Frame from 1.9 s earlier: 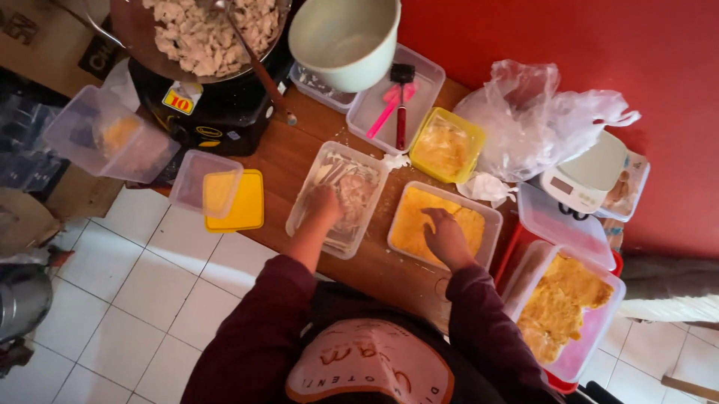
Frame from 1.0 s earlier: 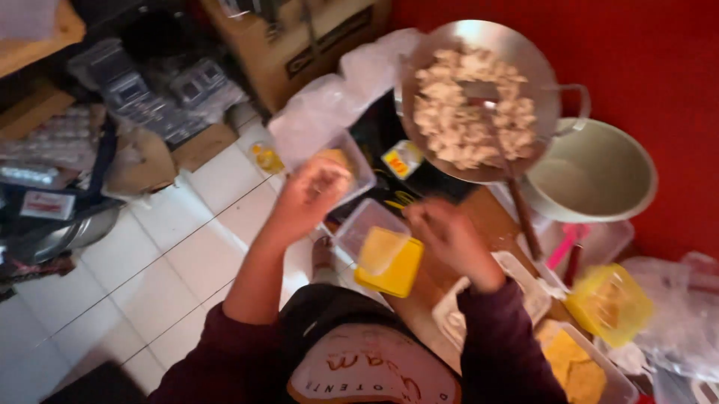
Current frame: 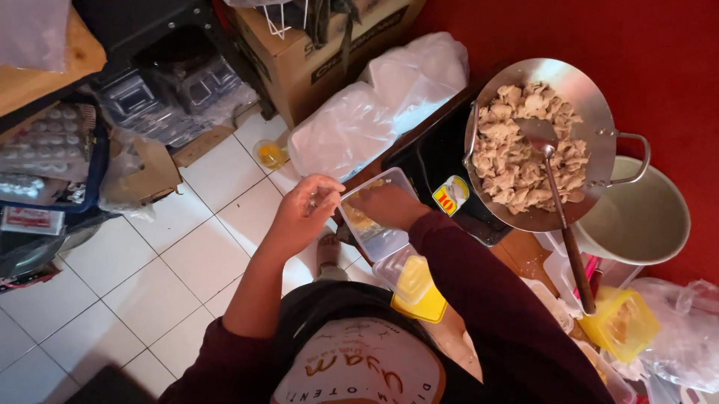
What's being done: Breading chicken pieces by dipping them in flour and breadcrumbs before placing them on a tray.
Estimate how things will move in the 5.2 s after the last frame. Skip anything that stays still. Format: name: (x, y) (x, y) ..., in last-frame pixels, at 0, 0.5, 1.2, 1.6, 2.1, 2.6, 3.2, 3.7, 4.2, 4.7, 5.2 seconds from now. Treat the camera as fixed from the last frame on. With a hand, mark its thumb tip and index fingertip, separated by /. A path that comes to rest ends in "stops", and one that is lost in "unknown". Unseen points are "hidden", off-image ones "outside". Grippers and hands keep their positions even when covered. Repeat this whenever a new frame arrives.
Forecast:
clear plastic sheet: hidden (406, 223) (477, 275) (486, 271) hidden hidden hidden hidden hidden hidden hidden
left hand: (336, 197)/(341, 185) (363, 195)/(370, 187) (507, 285)/(513, 279) (457, 219)/(465, 207) (333, 204)/(338, 193) (337, 200)/(342, 191) (342, 198)/(347, 193) (343, 198)/(348, 192) (345, 199)/(350, 192) (342, 202)/(347, 195) (338, 204)/(343, 197)
right hand: (365, 206)/(360, 207) (412, 220)/(408, 212) (485, 324)/(485, 316) (484, 292)/(483, 269) (362, 206)/(348, 204) (366, 208)/(362, 208) (360, 205)/(357, 209) (357, 208)/(351, 210) (369, 209)/(368, 210) (359, 201)/(358, 208) (358, 207)/(357, 208)

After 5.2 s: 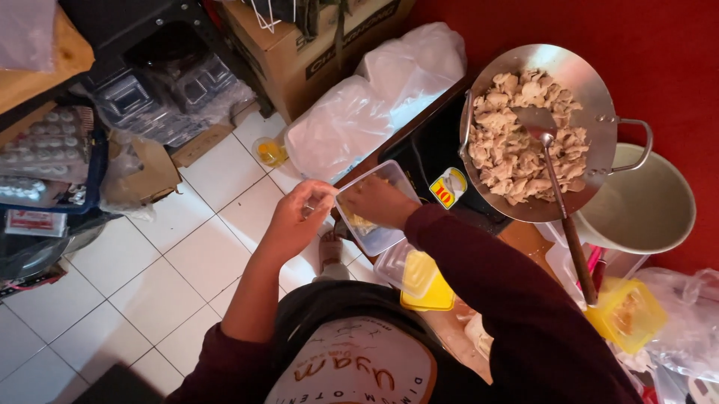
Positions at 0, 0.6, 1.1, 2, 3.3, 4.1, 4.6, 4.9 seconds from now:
left hand: (331, 200)/(336, 192) (335, 193)/(340, 186) (326, 194)/(333, 187) (326, 195)/(333, 187) (327, 198)/(334, 190) (335, 202)/(343, 193) (332, 213)/(340, 204) (339, 217)/(346, 207)
right hand: (355, 203)/(353, 204) (368, 202)/(369, 205) (353, 199)/(357, 201) (358, 204)/(355, 206) (370, 204)/(357, 195) (356, 211)/(359, 202) (360, 203)/(360, 181) (367, 198)/(367, 183)

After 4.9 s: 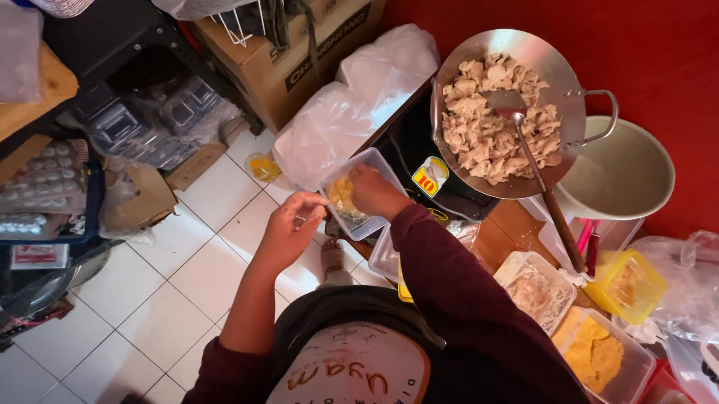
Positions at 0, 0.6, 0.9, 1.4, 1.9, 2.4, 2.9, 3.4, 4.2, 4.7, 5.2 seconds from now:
clear plastic sheet: (463, 233) (463, 233) (463, 233) (470, 247) (475, 259) (343, 202) (345, 190) hidden hidden hidden hidden
large breaded chicken cutlet: hidden (601, 355) (601, 355) (601, 355) (601, 355) (601, 355) (601, 355) (601, 355) (563, 336) (550, 330) (560, 336)
left hand: (320, 212)/(327, 201) (379, 198)/(386, 189) (429, 225)/(437, 216) (467, 267)/(467, 253) (376, 232)/(382, 221) (314, 157)/(320, 145) (339, 142)/(347, 132) (519, 282)/(533, 274) (578, 325)/(582, 322) (576, 324)/(578, 317) (578, 332)/(579, 322)
right hand: (355, 197)/(354, 183) (447, 219)/(446, 218) (499, 278)/(501, 284) (464, 280)/(466, 264) (484, 230)/(478, 247) (327, 190)/(336, 184) (342, 203)/(336, 180) (564, 333)/(557, 329) (569, 333)/(574, 332) (529, 337)/(527, 337) (523, 333)/(535, 315)

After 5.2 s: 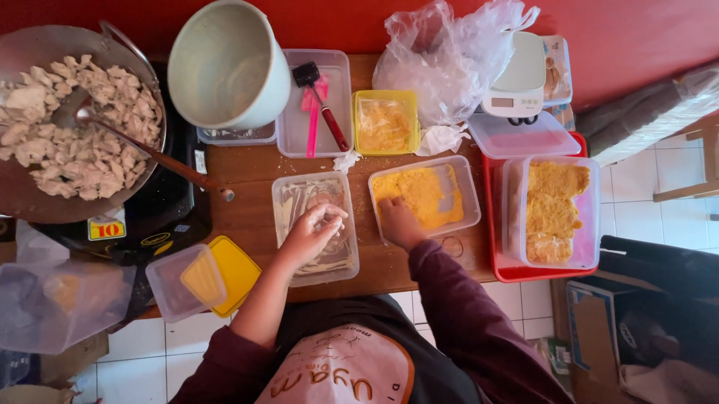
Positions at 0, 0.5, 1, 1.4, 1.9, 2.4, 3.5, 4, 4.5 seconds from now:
large breaded chicken cutlet: (416, 200) (421, 198) (428, 191) (435, 189) (363, 210) outside outside outside (21, 308)
left hand: (339, 220)/(339, 209) (338, 225)/(339, 215) (329, 226)/(328, 217) (337, 222)/(337, 211) (178, 261)/(187, 251) outside outside outside outside
right hand: (382, 227)/(382, 204) (393, 205)/(417, 173) (425, 186)/(426, 176) (442, 188)/(440, 188) (381, 206)/(377, 195) outside outside outside (36, 290)/(47, 283)

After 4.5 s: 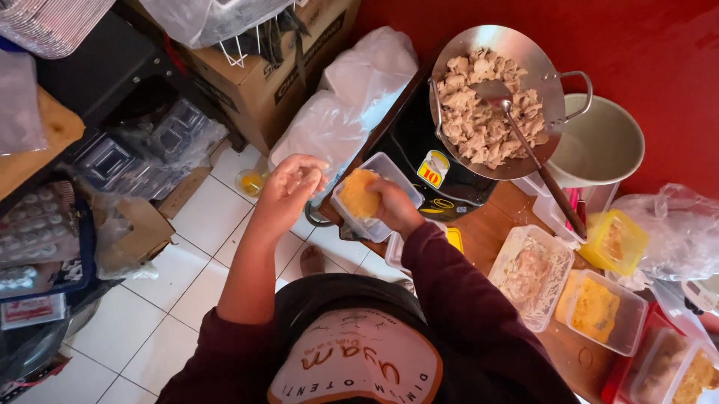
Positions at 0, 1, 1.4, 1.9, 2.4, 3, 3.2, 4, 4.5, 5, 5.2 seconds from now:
small battered chicken piece: (531, 267) (531, 267) (531, 267) (531, 267) (531, 267) (531, 267) (524, 263) (498, 249) (524, 260) (512, 287) (505, 294)
left hand: (319, 178)/(323, 168) (323, 183)/(331, 173) (341, 181)/(348, 170) (345, 181)/(351, 170) (353, 177)/(359, 166) (382, 184)/(389, 174) (445, 210)/(452, 201) (505, 252)/(502, 237) (530, 265)/(525, 252) (526, 288)/(516, 287) (520, 296)/(507, 295)
right hand: (365, 185)/(360, 182) (381, 191)/(382, 196) (370, 215)/(380, 209) (395, 194)/(398, 194) (373, 197)/(380, 180) (434, 211)/(430, 184) (523, 249)/(524, 235) (623, 346)/(621, 335) (579, 332)/(573, 322) (513, 304)/(505, 306) (514, 301)/(504, 303)

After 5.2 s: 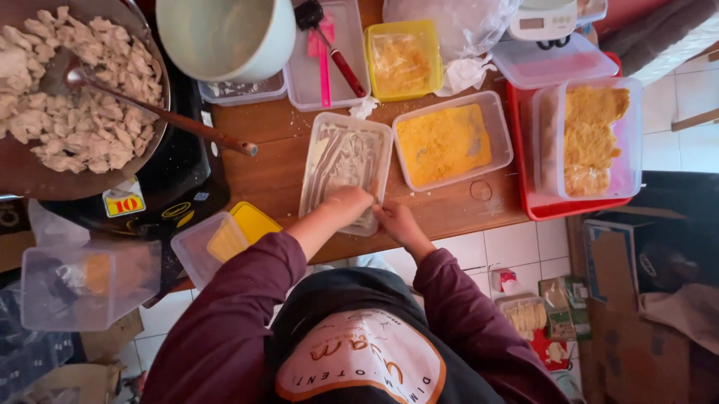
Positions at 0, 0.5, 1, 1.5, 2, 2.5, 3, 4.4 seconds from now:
small battered chicken piece: (359, 208) (358, 219) (356, 185) (353, 147) (355, 167) (358, 215) (359, 216) (455, 146)
left hand: (369, 201)/(367, 204) (361, 232)/(366, 225) (355, 179)/(363, 176) (359, 153)/(365, 139) (368, 170)/(368, 169) (369, 215)/(365, 215) (369, 201)/(364, 212) (443, 142)/(447, 137)
right hand: (373, 207)/(372, 211) (378, 205)/(374, 212) (380, 203)/(376, 210) (372, 205)/(373, 211) (369, 205)/(373, 216) (372, 203)/(374, 216) (385, 199)/(381, 213) (509, 144)/(504, 129)

